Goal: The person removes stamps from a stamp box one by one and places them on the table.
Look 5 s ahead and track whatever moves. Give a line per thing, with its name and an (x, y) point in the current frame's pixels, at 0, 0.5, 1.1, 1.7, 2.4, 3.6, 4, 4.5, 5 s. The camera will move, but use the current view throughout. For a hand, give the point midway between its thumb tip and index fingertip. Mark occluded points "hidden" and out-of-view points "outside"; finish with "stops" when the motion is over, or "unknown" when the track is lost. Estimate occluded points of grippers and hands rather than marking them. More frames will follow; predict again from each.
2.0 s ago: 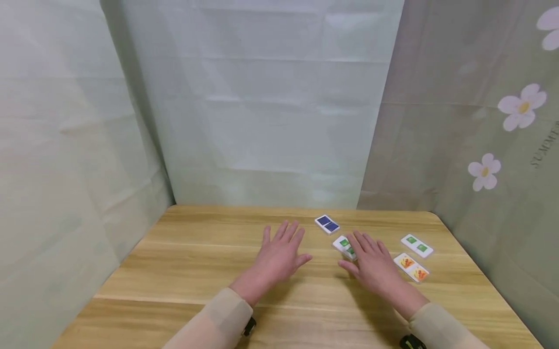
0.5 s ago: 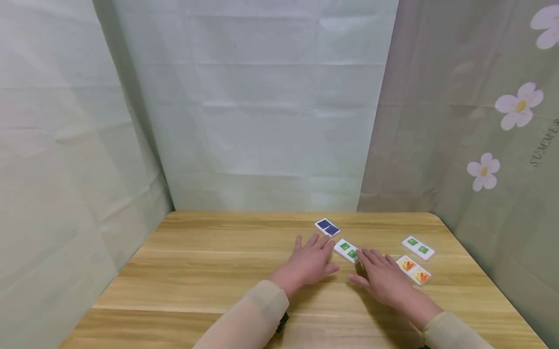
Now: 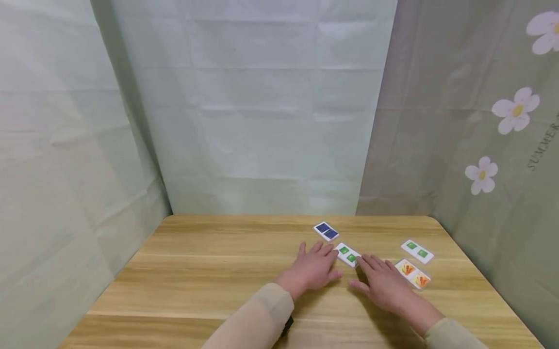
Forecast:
white stamp box base: (348, 255) (349, 255) (348, 257) (343, 260) (333, 265) (313, 273) (306, 276) stops
clear plastic box lid: (348, 254) (349, 254) (348, 256) (343, 259) (333, 264) (313, 272) (306, 275) stops
small green stamp: (351, 258) (351, 258) (351, 258) (347, 262) (338, 267) (319, 272) (312, 275) stops
small green stamp: (344, 250) (344, 250) (343, 252) (338, 255) (327, 261) (308, 270) (301, 273) stops
left hand: (331, 263) (335, 268) (334, 271) (329, 277) (319, 285) (299, 298) (293, 301) (288, 303) (288, 288)
right hand: (343, 271) (342, 274) (341, 275) (339, 278) (331, 281) (314, 287) (308, 291) (306, 294) (308, 284)

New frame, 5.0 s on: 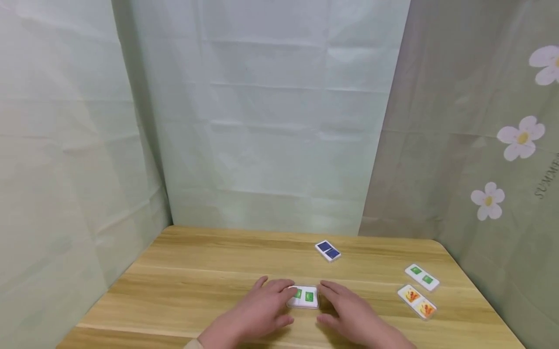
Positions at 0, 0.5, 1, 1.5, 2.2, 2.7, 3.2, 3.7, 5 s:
left hand: (286, 307) (289, 296) (291, 295) stops

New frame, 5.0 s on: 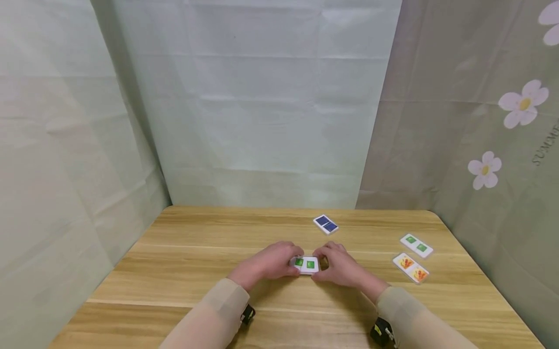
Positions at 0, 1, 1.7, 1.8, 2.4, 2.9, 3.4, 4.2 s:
clear plastic box lid: (304, 263) (305, 261) (306, 260) (305, 260) (306, 260) (306, 259) (305, 259) (298, 252)

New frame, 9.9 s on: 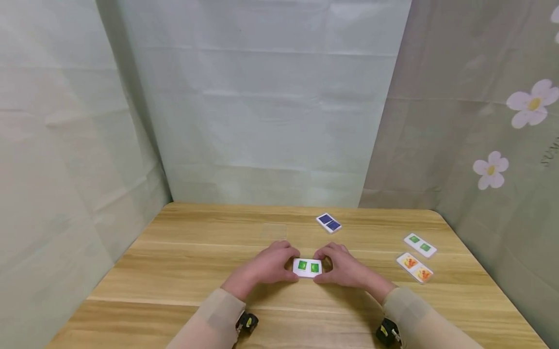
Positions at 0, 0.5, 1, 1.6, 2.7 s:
small green stamp: (314, 268) (314, 268) (313, 268) (316, 263) (332, 253)
right hand: (305, 272) (305, 268) (305, 267) (306, 265) (324, 251)

